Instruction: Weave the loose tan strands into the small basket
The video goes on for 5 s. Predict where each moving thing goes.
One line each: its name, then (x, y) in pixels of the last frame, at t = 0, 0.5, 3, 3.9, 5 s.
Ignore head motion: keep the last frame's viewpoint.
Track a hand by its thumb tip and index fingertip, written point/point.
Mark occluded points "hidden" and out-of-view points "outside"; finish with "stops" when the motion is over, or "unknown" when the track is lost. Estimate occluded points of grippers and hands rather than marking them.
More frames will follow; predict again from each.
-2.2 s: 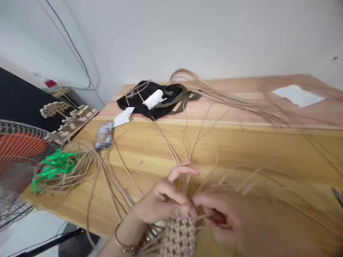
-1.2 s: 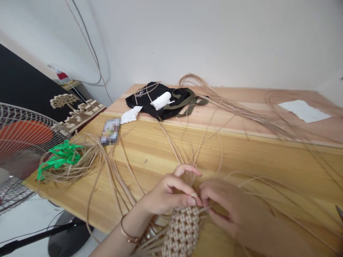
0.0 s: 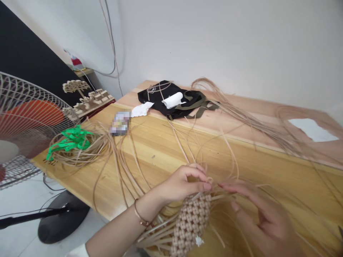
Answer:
small woven tan basket with loose strands: (192, 220) (197, 225) (196, 223) (195, 226) (196, 229)
left hand: (218, 189)/(214, 190) (220, 199)/(224, 207) (213, 201)/(216, 203) (216, 204)/(216, 202) (218, 210)/(218, 208)
right hand: (232, 200)/(223, 189) (236, 196)/(236, 188) (222, 199)/(221, 206) (234, 229)/(222, 229) (236, 172)/(216, 165)

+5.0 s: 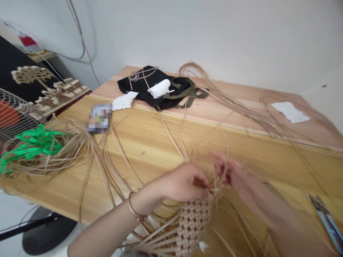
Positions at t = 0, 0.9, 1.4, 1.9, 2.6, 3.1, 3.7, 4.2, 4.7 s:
small woven tan basket with loose strands: (193, 224) (191, 219) (191, 220) (190, 218) (192, 214) (193, 214) (194, 216) (193, 216) (192, 219)
left hand: (214, 201)/(214, 198) (211, 200)/(209, 197) (211, 201)/(208, 196) (214, 193)/(208, 191) (214, 184)/(205, 194) (213, 181)/(205, 191) (206, 177)/(204, 186) (207, 177)/(205, 189) (208, 180)/(203, 190)
right hand: (231, 162)/(210, 156) (211, 175)/(208, 184) (197, 178)/(196, 185) (206, 181)/(208, 192) (210, 183)/(208, 184) (220, 190)/(209, 183) (231, 209)/(212, 193) (212, 187)/(209, 196) (211, 196)/(213, 209)

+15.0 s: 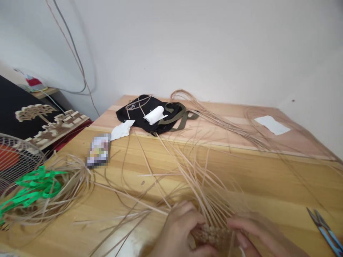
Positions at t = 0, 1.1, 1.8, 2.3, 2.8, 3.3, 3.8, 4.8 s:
small woven tan basket with loose strands: (213, 238) (210, 253) (210, 253) (212, 256) (218, 254) (220, 254) (226, 255) (228, 249)
left hand: outside/(208, 234) (189, 245)/(203, 251) (168, 241)/(177, 249) outside/(212, 254) outside/(216, 250) outside/(214, 249) outside/(215, 243) outside/(217, 239)

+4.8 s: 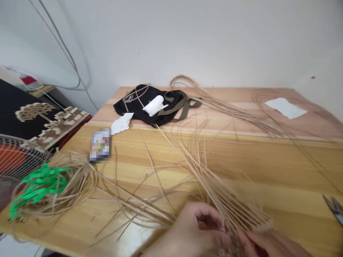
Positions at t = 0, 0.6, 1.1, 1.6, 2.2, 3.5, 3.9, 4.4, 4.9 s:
small woven tan basket with loose strands: (236, 241) (249, 240) (232, 252) (234, 250) (236, 254) (232, 251) (231, 246) (229, 240) (225, 237)
left hand: (238, 251)/(224, 230) (240, 248)/(230, 240) (222, 244)/(222, 233) (222, 240)/(222, 234) (229, 252)/(218, 241) (223, 243)/(222, 233) (226, 227)/(223, 229) (223, 224)/(222, 225) (223, 217)/(221, 223)

